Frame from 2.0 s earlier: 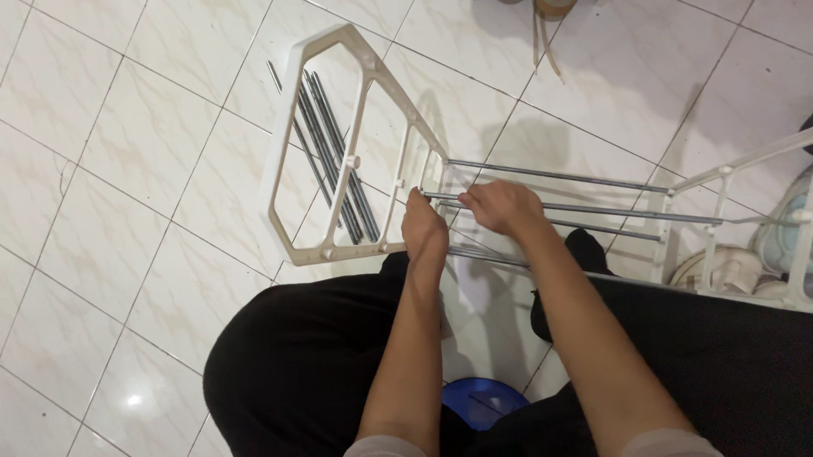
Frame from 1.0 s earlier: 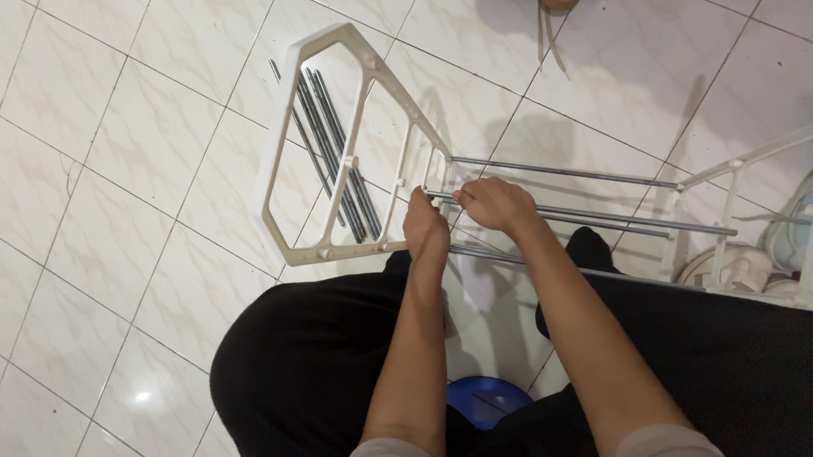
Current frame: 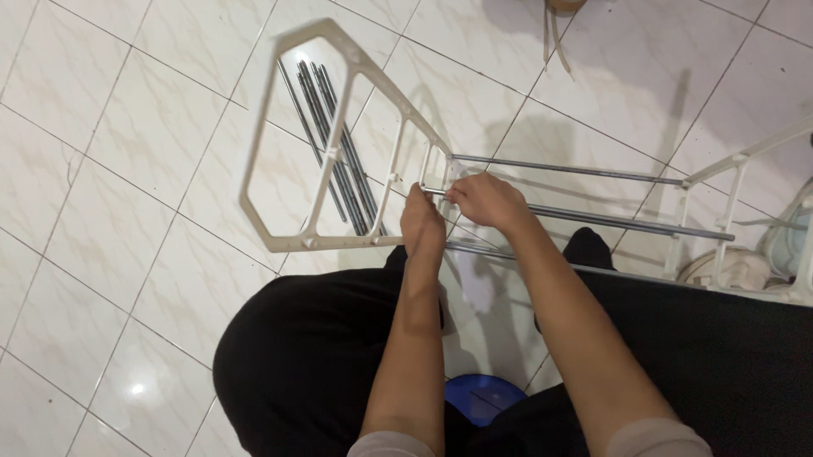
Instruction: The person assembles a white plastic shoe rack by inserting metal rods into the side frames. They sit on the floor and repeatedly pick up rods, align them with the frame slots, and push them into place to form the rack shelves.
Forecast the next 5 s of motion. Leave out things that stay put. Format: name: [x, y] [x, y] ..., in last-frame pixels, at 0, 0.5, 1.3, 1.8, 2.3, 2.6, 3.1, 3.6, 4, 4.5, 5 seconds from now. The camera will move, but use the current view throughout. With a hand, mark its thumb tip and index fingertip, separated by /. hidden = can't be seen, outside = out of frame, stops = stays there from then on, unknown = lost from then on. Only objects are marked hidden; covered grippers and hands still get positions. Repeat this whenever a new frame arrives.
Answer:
left hand: [426, 202]/[420, 188] [432, 205]/[425, 185] [439, 198]/[425, 180] [435, 202]/[428, 182] [437, 200]/[426, 183] [438, 194]/[428, 181] [440, 202]/[431, 186] [436, 204]/[430, 181] [439, 195]/[428, 177] [433, 183]/[425, 180] [431, 186]/[428, 182]
right hand: [449, 195]/[454, 200] [451, 198]/[466, 201] [450, 187]/[460, 199] [467, 201]/[477, 202] [463, 188]/[471, 197] [462, 194]/[473, 192] [468, 199]/[478, 200] [466, 191]/[473, 199] [464, 204]/[481, 202] [460, 190]/[469, 195] [460, 195]/[476, 199]

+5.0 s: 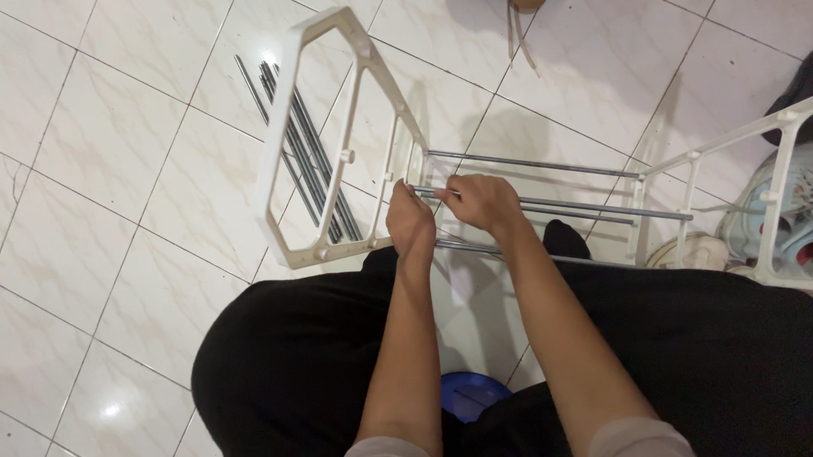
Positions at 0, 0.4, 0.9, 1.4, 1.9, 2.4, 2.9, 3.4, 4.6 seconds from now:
white plastic shoe rack with metal rods: [531, 209] [529, 212] [536, 209] [536, 212] [531, 226] [508, 213] [507, 239] [485, 241] [477, 200]
metal rod: [553, 203] [550, 212] [553, 202] [553, 201] [543, 207] [513, 193] [518, 229] [485, 237] [472, 195]
left hand: [409, 187]/[406, 183] [408, 188]/[404, 183] [410, 197]/[404, 182] [439, 196]/[410, 162] [481, 252]/[440, 218] [414, 233]/[401, 212] [558, 260]/[556, 248] [561, 281]/[566, 256] [601, 259]/[572, 256]
right hand: [439, 195]/[454, 198] [448, 204]/[468, 204] [450, 189]/[465, 202] [466, 193]/[483, 179] [580, 264]/[599, 233] [631, 276]/[632, 278] [644, 275]/[631, 259] [594, 289]/[590, 278] [558, 287]/[530, 304]

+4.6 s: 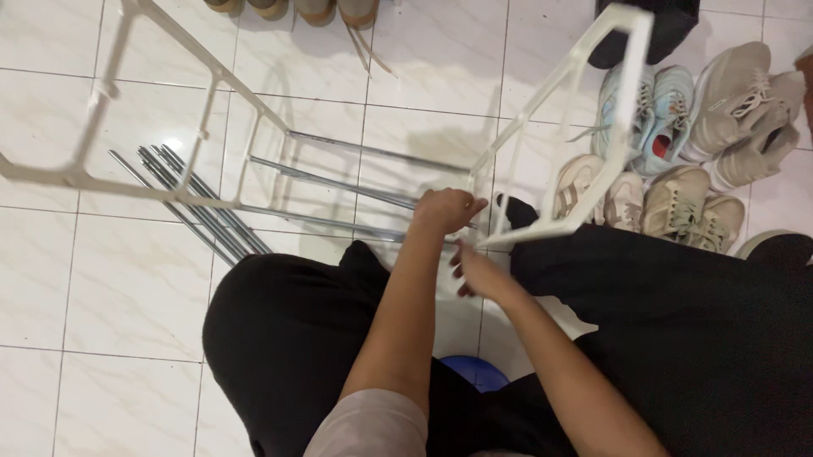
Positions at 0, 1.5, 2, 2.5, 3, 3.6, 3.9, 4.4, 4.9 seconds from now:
white plastic shoe rack with metal rods: [368, 193] [358, 214] [360, 217] stops
metal rod: [362, 190] [358, 214] [366, 219] [367, 221] [365, 221] [367, 221] [365, 222] [358, 222] [357, 219]
left hand: [486, 203]/[467, 211] [455, 180]/[456, 176] [463, 163]/[453, 173] [461, 172]/[460, 169] [458, 171]/[459, 169] [464, 167]/[459, 177] [457, 173]/[455, 171] [427, 189]/[414, 196] [428, 177]/[418, 194]
right hand: [462, 241]/[452, 266] [465, 149]/[473, 149] [475, 159]/[468, 165] [474, 160]/[466, 165] [473, 162]/[464, 168] [473, 161]/[464, 167] [471, 170]/[467, 163] [429, 187]/[472, 155] [436, 181]/[467, 164]

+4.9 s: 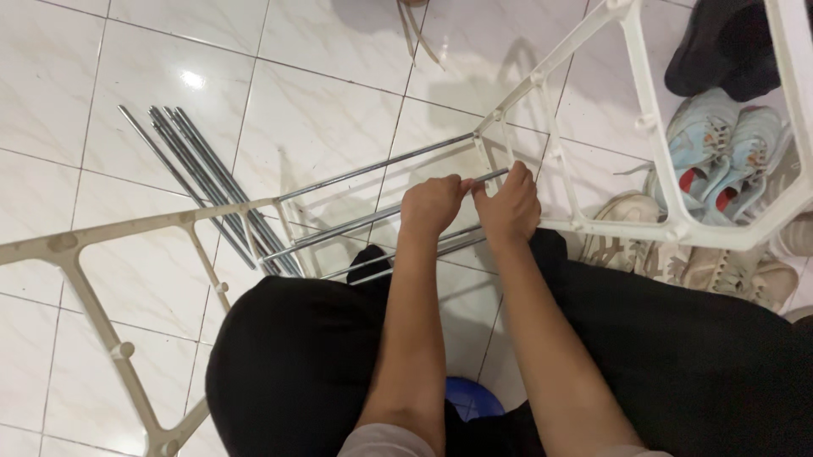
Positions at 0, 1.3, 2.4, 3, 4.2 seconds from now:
white plastic shoe rack with metal rods: [381, 216] [394, 195] [391, 189] [392, 187] [402, 186]
metal rod: [384, 215] [393, 193] [391, 184] stops
left hand: [470, 180]/[454, 196] [455, 172]/[444, 157] [313, 197]/[244, 219] [312, 194]/[241, 218] [351, 197]/[258, 208]
right hand: [476, 185]/[513, 171] [486, 150]/[515, 138] [449, 152]/[509, 139] [455, 153]/[507, 143] [435, 170]/[509, 132]

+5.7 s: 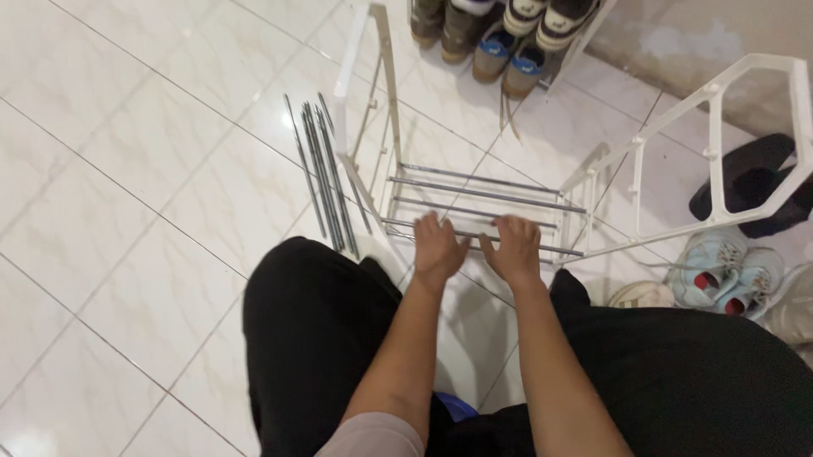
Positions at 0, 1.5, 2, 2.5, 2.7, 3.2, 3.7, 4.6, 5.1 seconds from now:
white plastic shoe rack with metal rods: [480, 213] [496, 203] stops
metal rod: [488, 194] [506, 185] stops
metal rod: hidden hidden hidden [324, 168] [308, 147] [290, 110] [278, 163] [467, 241] [547, 243]
left hand: [469, 239]/[446, 221] [376, 265]/[368, 251] [367, 253]/[357, 253] [351, 239]/[354, 243] [370, 233]/[371, 234] [385, 227]/[375, 211] [327, 200]/[292, 183] [427, 257]/[411, 257] [471, 260]/[457, 250]
right hand: [483, 236]/[494, 225] [434, 269]/[431, 265] [414, 264]/[413, 261] [408, 262]/[408, 259] [392, 242]/[394, 244] [366, 222]/[361, 215] [422, 212]/[421, 210] [530, 245]/[536, 234] [493, 252]/[495, 248]

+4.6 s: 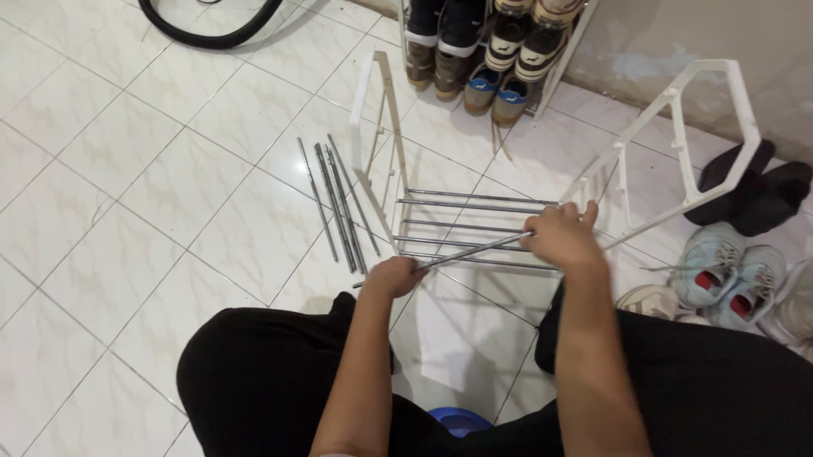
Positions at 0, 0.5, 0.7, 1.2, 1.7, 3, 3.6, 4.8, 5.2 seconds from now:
white plastic shoe rack with metal rods: [483, 228] [483, 228] [483, 228] [483, 228] [480, 230] [469, 252] [475, 247] [483, 259] [482, 261]
metal rod: [489, 208] [489, 208] [489, 208] [489, 208] [484, 214] [475, 239] [484, 241] [495, 255] [495, 257]
metal rod: [464, 253] [534, 246] [542, 233] [557, 227] [530, 234] [497, 223] [496, 243] [482, 215] [485, 213]
left hand: [429, 272]/[415, 275] [467, 267]/[455, 260] [443, 247]/[433, 247] [440, 235]/[431, 228] [413, 245]/[403, 214] [412, 261]/[404, 268] [400, 232]/[372, 220] [388, 229]/[375, 221] [386, 226]/[378, 222]
right hand: [518, 248]/[523, 239] [487, 260]/[489, 258] [496, 239]/[496, 237] [505, 226]/[513, 225] [476, 243]/[482, 241] [463, 199]/[467, 189] [453, 227]/[452, 226] [449, 219]/[440, 213] [445, 220]/[439, 214]

